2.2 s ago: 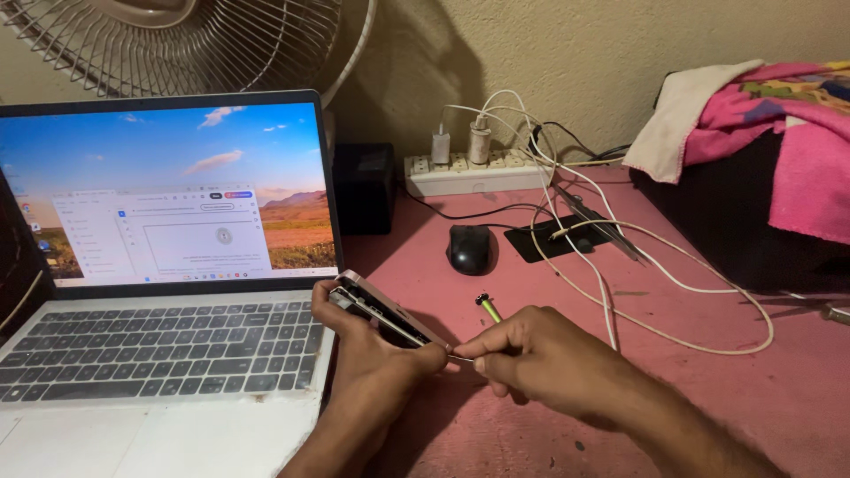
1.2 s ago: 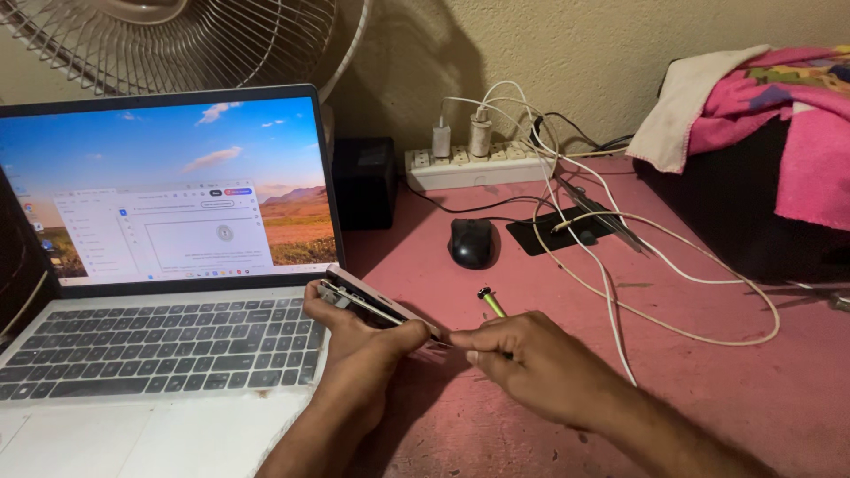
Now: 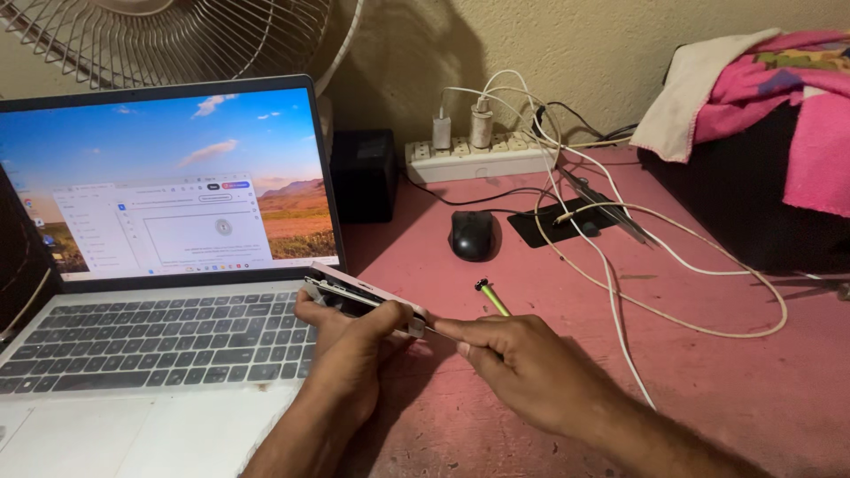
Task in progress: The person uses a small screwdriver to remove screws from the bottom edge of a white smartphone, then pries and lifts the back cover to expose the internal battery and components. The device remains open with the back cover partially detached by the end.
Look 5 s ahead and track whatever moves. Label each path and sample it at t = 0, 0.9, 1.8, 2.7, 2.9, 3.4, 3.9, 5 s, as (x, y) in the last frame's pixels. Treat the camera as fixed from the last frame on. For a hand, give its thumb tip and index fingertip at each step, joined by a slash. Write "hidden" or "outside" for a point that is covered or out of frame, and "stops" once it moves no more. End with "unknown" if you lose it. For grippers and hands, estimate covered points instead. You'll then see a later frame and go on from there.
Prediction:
white smartphone: (364, 297) (359, 297) (366, 298) (374, 301) (363, 297) (358, 297) (358, 295) (383, 306)
left hand: (402, 304)/(341, 287) (399, 294)/(368, 293) (400, 308)/(315, 279) (403, 316)/(345, 275) (393, 304)/(333, 282) (388, 299)/(329, 282) (381, 297)/(342, 283) (396, 305)/(372, 298)
right hand: (455, 348)/(429, 319) (458, 349)/(435, 309) (458, 347)/(425, 335) (462, 352)/(430, 339) (469, 347)/(428, 322) (456, 348)/(424, 313) (458, 347)/(425, 313) (479, 352)/(442, 331)

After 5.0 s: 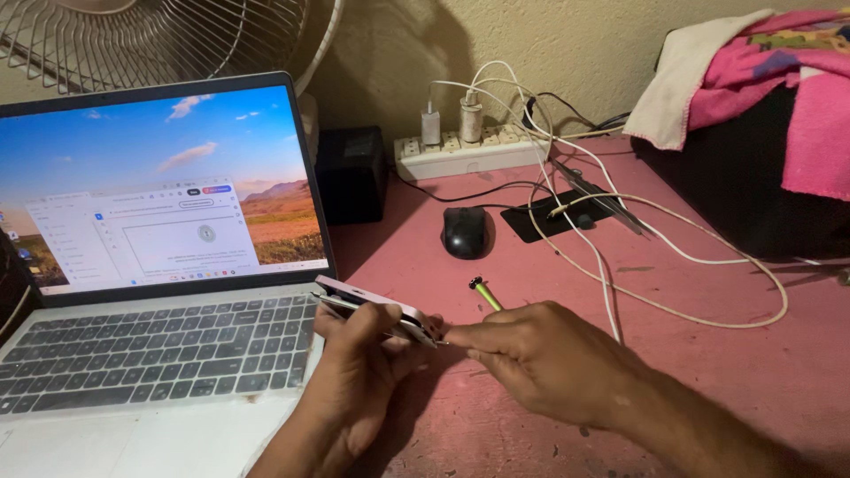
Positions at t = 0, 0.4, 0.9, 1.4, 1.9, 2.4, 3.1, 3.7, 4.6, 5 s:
white smartphone: (377, 308) (365, 298) (368, 298) (372, 301) (381, 304) (390, 311) (404, 318) (459, 337) (492, 336) (493, 342)
dark green-handled screwdriver: hidden hidden hidden hidden (504, 365) (512, 359) (527, 352) (507, 330) (532, 317) (528, 306)
left hand: (390, 306)/(365, 299) (384, 305)/(346, 286) (365, 297)/(367, 299) (343, 290)/(372, 299) (354, 294)/(378, 309) (363, 295)/(391, 301) (391, 310)/(407, 311) (489, 410)/(460, 303) (474, 389)/(461, 301) (488, 400)/(487, 343)
right hand: (476, 352)/(438, 332) (478, 354)/(449, 321) (475, 345)/(442, 312) (465, 355)/(437, 304) (465, 352)/(443, 314) (470, 351)/(448, 321) (480, 343)/(454, 325) (476, 396)/(452, 284) (508, 394)/(470, 297) (503, 345)/(482, 280)

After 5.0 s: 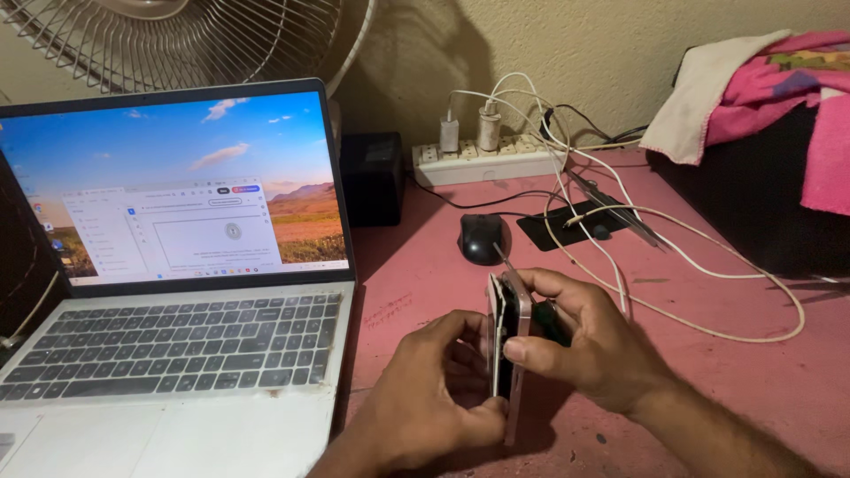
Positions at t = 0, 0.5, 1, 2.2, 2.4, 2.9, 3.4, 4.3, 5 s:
white smartphone: (507, 348) (508, 354) (509, 354) (422, 323) (421, 324) (420, 324) (435, 310) (467, 342) (504, 360)
dark green-handled screwdriver: (542, 313) (537, 309) hidden (521, 337) (520, 336) (518, 340) (531, 324) (537, 307) (549, 349)
left hand: (502, 404)/(501, 348) (504, 397)/(501, 336) (516, 405)/(512, 349) (451, 309)/(454, 306) (450, 310)/(449, 307) (446, 311)/(437, 310) (450, 303)/(442, 333) (495, 378)/(475, 289) (510, 405)/(488, 318)
right hand: (518, 351)/(496, 286) (514, 324)/(491, 290) (518, 306)/(484, 296) (492, 342)/(487, 308) (492, 342)/(489, 318) (487, 343)/(478, 308) (496, 329)/(493, 334) (526, 330)/(492, 315) (544, 407)/(486, 307)

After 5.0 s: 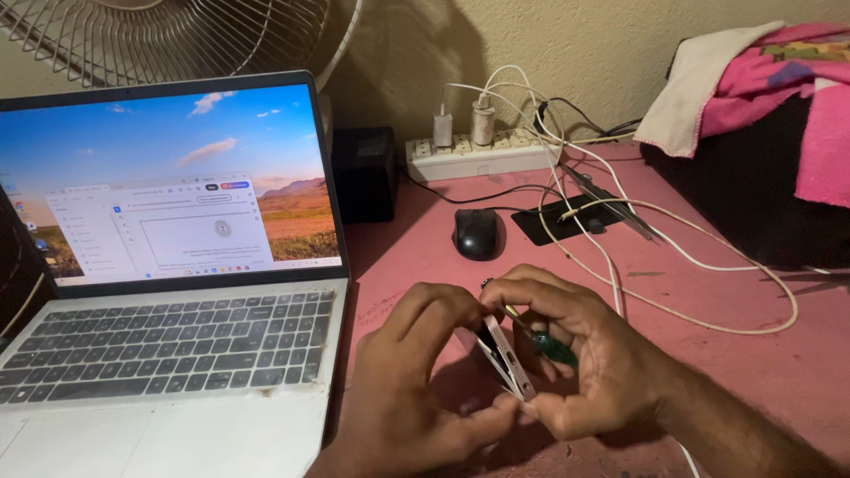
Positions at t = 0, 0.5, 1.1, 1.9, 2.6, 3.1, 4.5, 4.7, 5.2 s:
white smartphone: (499, 356) (507, 364) (493, 361) (506, 378) (504, 350) (506, 355) (491, 322) (495, 300) (479, 300)
dark green-handled screwdriver: (545, 344) (544, 349) (541, 350) (549, 357) (559, 340) (559, 340) (572, 330) (578, 307) (583, 287)
left hand: (506, 401)/(483, 313) (518, 406)/(488, 345) (508, 397)/(462, 344) (523, 413)/(485, 362) (520, 384)/(477, 333) (513, 390)/(480, 345) (479, 372)/(453, 298) (471, 361)/(443, 274) (450, 342)/(433, 278)
right hand: (540, 402)/(481, 302) (549, 417)/(479, 320) (543, 409)/(467, 312) (555, 432)/(487, 339) (545, 398)/(498, 308) (546, 403)/(495, 322) (559, 364)/(514, 274) (557, 327)/(517, 249) (569, 309)/(533, 235)

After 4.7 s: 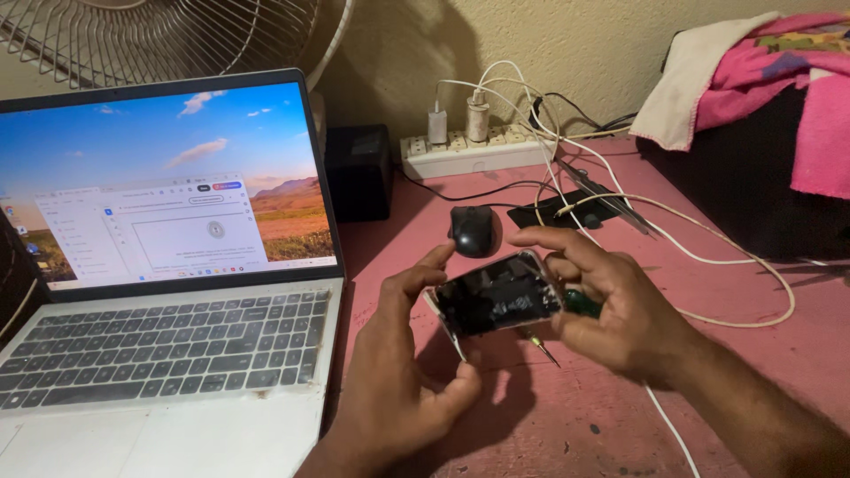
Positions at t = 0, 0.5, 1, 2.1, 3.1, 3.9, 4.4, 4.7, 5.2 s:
white smartphone: (491, 297) (476, 297) (468, 303) (473, 369) (475, 366) (478, 369) (494, 411) (490, 433) (498, 392)
dark green-handled screwdriver: (575, 303) (580, 283) (575, 285) (578, 352) (556, 327) (579, 311) (587, 327) stops
lime green precision screwdriver: (534, 339) (534, 339) (534, 339) (534, 339) (534, 339) (534, 339) (516, 287) (555, 264) (632, 358)
left hand: (467, 358)/(439, 272) (448, 340)/(430, 276) (457, 358)/(433, 287) (461, 334)/(482, 319) (446, 338)/(457, 331) (451, 341)/(456, 337) (461, 390)/(462, 398) (475, 412)/(489, 401) (472, 412)/(465, 415)
right hand: (554, 323)/(514, 246) (566, 305)/(529, 232) (558, 306)/(524, 231) (553, 400)/(546, 392) (562, 336)/(550, 330) (551, 301)/(574, 276) (542, 302)/(539, 291) (561, 252)/(571, 194) (699, 353)/(591, 326)

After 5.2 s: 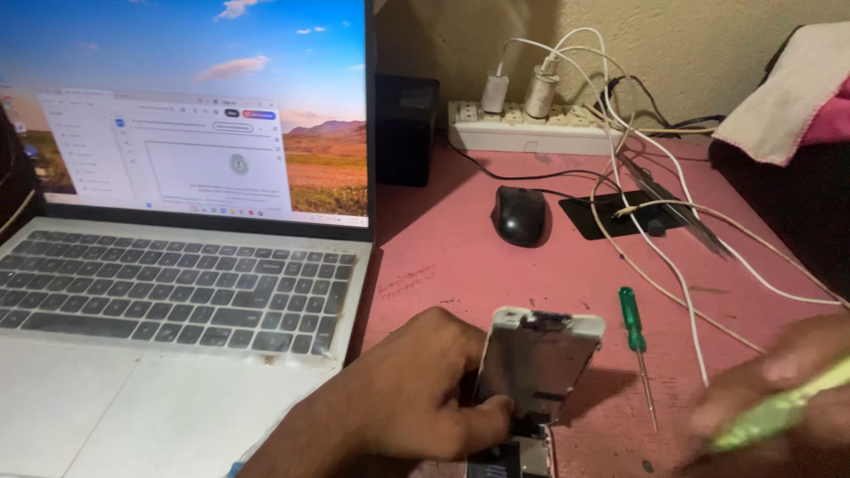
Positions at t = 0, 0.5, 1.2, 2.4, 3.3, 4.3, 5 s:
white smartphone: (527, 398) (522, 398) (523, 399) (513, 386) (516, 381) (519, 386) (521, 377)
lime green precision screwdriver: (777, 414) (588, 415) (585, 429) (590, 392) (588, 405) (597, 381) (592, 395)
left hand: (497, 416)/(485, 416) (496, 414)/(478, 435) (493, 415)/(472, 433) (484, 365)/(483, 367) (499, 352)/(494, 344) (501, 353)/(491, 351) (503, 351)/(498, 349)
right hand: (812, 409)/(677, 352) (583, 430)/(621, 364) (582, 441)/(609, 401) (577, 418)/(599, 353) (564, 446)/(602, 382) (606, 401)/(594, 338) (604, 405)/(593, 354)

